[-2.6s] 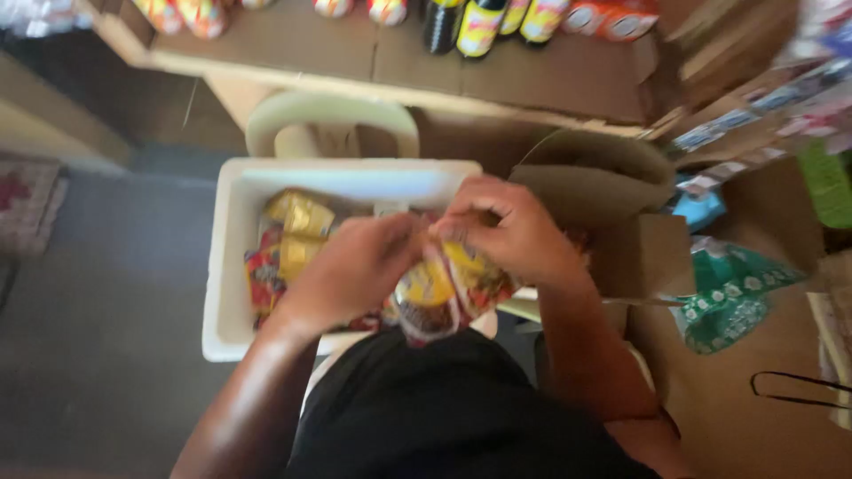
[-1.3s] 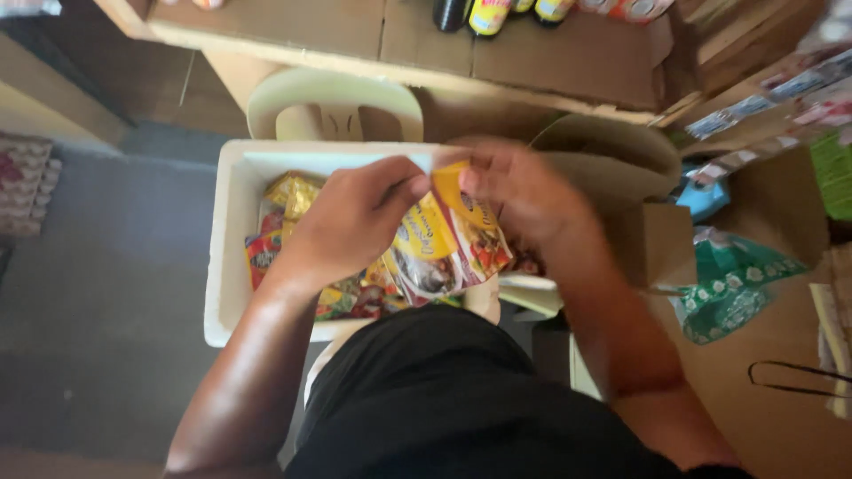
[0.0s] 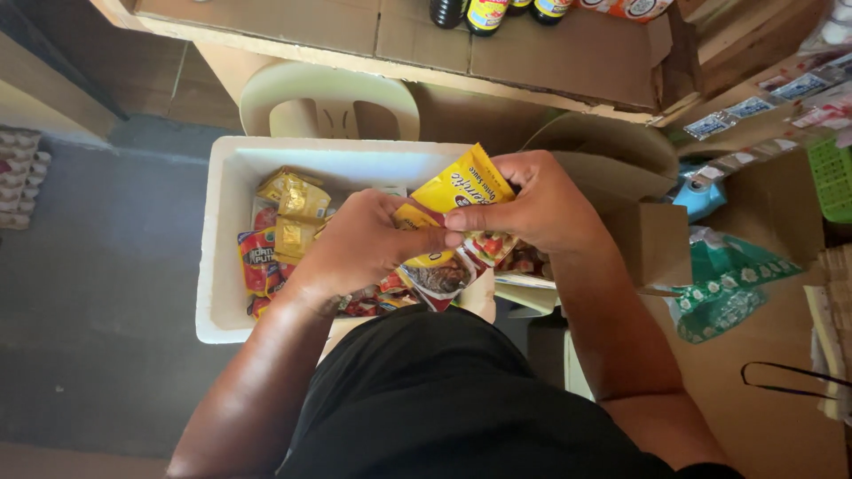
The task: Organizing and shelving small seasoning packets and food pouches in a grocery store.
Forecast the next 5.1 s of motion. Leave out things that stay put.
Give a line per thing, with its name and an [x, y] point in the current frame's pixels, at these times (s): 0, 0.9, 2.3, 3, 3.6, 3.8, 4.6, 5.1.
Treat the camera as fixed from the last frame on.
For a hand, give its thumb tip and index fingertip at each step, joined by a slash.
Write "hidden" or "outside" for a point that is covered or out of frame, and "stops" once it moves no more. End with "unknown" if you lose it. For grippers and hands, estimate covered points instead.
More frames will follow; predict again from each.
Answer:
strip of yellow and maroon sauce sachets: [429, 263] [437, 252] [418, 231] [453, 214] [413, 269] [406, 276] [411, 261] [374, 242]
yellow oyster sauce sachet: [473, 197] [468, 183] [463, 176] [515, 215] [478, 232] [469, 250] [469, 220] [515, 163]
left hand: [453, 242]/[453, 236] [451, 225]/[455, 220] [443, 190]/[430, 198] [401, 166]/[449, 113] [439, 254]/[431, 226] [434, 262]/[421, 235] [438, 270]/[419, 256] [394, 241]/[397, 232]
right hand: [454, 223]/[448, 198] [449, 204]/[446, 186] [468, 221]/[461, 207] [513, 159]/[512, 136] [469, 237]/[459, 202] [450, 245]/[441, 223] [443, 229]/[439, 215] [495, 154]/[492, 142]

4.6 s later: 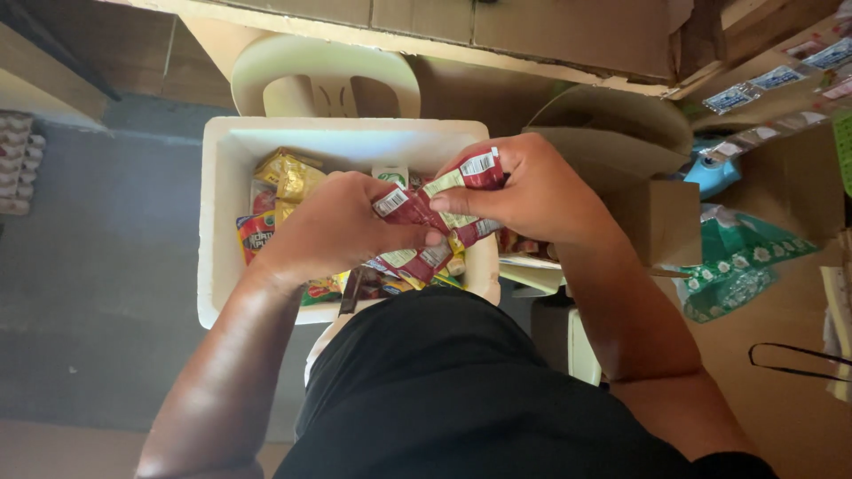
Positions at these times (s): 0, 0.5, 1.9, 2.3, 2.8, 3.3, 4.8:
strip of yellow and maroon sauce sachets: [406, 239] [368, 218] [412, 251] [410, 254] [414, 254] [420, 252] [410, 244]
yellow oyster sauce sachet: [469, 197] [520, 136] hidden hidden hidden hidden hidden
yellow oyster sauce sachet: hidden hidden [460, 215] [463, 220] [462, 209] [463, 198] [454, 188]
left hand: [434, 249]/[415, 234] [389, 218]/[392, 208] [424, 196]/[416, 192] [431, 188]/[422, 193] [431, 181]/[415, 185] [446, 242]/[438, 230] [429, 223]/[421, 225]
right hand: [441, 206]/[437, 190] [500, 126]/[497, 113] [444, 198]/[431, 181] [435, 204]/[432, 189] [444, 209]/[434, 156] [436, 215]/[434, 196] [430, 212]/[427, 197]

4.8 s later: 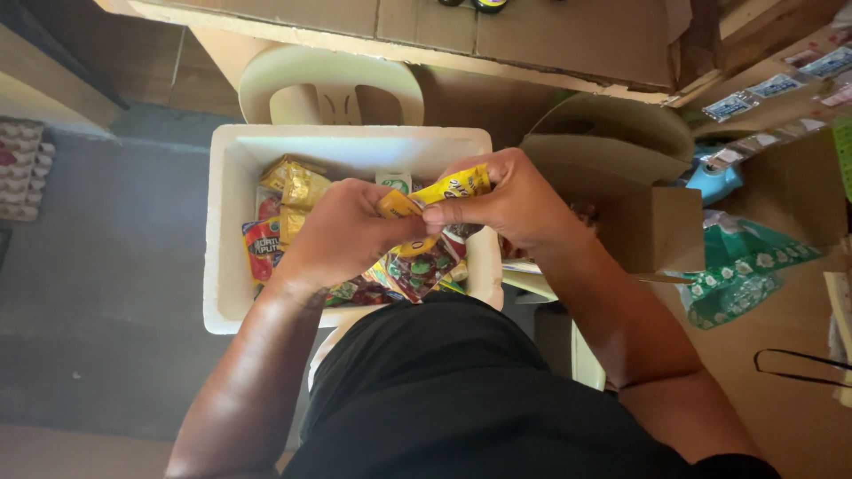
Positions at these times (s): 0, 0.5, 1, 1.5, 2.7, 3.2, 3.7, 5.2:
strip of yellow and maroon sauce sachets: [413, 253] [418, 245] [419, 244] [418, 213] [335, 214] [233, 272] [243, 270] [395, 243]
yellow oyster sauce sachet: [455, 197] [471, 182] [465, 185] [444, 159] [445, 230] [414, 283] [416, 276] hidden
left hand: [431, 232]/[423, 234] [442, 228]/[444, 225] [443, 233]/[434, 222] [476, 223]/[469, 178] [294, 171]/[292, 159] [62, 232]/[65, 234] [172, 165]/[172, 161] [396, 193]/[390, 188]
right hand: [432, 221]/[429, 206] [452, 197]/[445, 178] [470, 234]/[452, 192] [453, 186]/[449, 147] [452, 239]/[457, 232] [426, 289]/[425, 277] [421, 281]/[427, 278] [446, 222]/[441, 210]

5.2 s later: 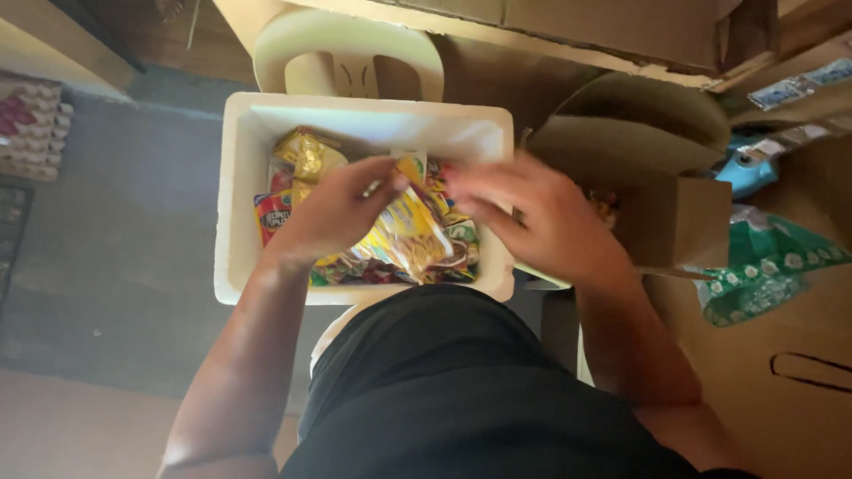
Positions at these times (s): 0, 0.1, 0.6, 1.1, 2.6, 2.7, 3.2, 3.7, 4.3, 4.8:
strip of yellow and maroon sauce sachets: [406, 233] [419, 247] [414, 241] [407, 255] [338, 217] stops
small stack of yellow sauce sachets: hidden hidden hidden [446, 206] [426, 271] [425, 277] [397, 185] outside outside outside
left hand: [408, 182]/[403, 175] [420, 194]/[415, 192] [417, 197]/[419, 192] [425, 228]/[419, 219] [410, 274]/[407, 267] [412, 275]/[409, 265] [387, 184]/[369, 172] outside outside outside
right hand: [460, 214]/[455, 201] [439, 202]/[416, 161] [426, 195]/[434, 184] [431, 233]/[433, 215] [432, 280]/[435, 262] [431, 283]/[436, 270] [397, 202]/[396, 183] [357, 14]/outside outside outside

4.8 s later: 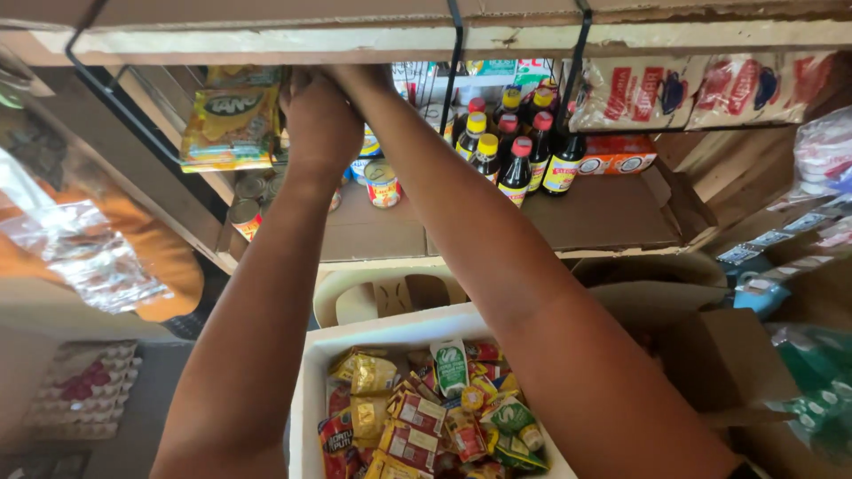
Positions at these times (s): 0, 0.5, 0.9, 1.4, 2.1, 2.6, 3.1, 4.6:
red and yellow Datu Puti pouch: [487, 381] [487, 381] [487, 381] [487, 381] [487, 381] [484, 439] [478, 433] outside
left hand: [349, 100]/[338, 77] [331, 107]/[315, 69] [321, 106]/[316, 94] [326, 93]/[318, 64] [439, 387]/[441, 366] [468, 474]/[478, 453] [455, 449]/[451, 417] outside
right hand: [314, 39]/[322, 17] [320, 52]/[327, 33] [325, 59]/[335, 47] [334, 62]/[344, 59] [481, 388]/[477, 378] [513, 458]/[493, 443] [509, 442]/[503, 433] outside

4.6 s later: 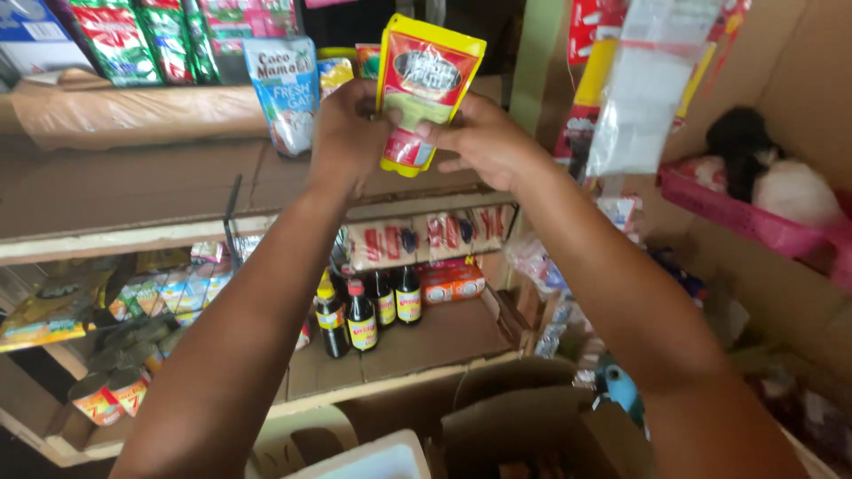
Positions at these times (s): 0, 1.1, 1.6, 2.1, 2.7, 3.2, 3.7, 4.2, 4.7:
red and yellow Datu Puti pouch: [423, 96] [443, 61] [443, 67] [446, 73] [432, 73] [440, 81] [452, 84] [435, 88] [436, 88]
green Datu Puti pouch: [369, 64] [369, 64] [387, 55] [392, 62] [384, 66] [396, 74] [395, 77] [391, 86] [398, 75]
left hand: [397, 114]/[394, 97] [440, 92]/[433, 88] [409, 97]/[382, 56] [405, 96]/[386, 40] [414, 117]/[379, 55] [419, 121]/[365, 65] [416, 100]/[376, 72] [389, 102]/[375, 87] [398, 98]/[375, 86]
right hand: [422, 118]/[420, 100] [454, 89]/[457, 78] [447, 109]/[458, 92] [441, 113]/[455, 100] [419, 119]/[448, 97] [422, 116]/[458, 90] [437, 117]/[444, 99] [442, 120]/[452, 106] [426, 123]/[449, 105]

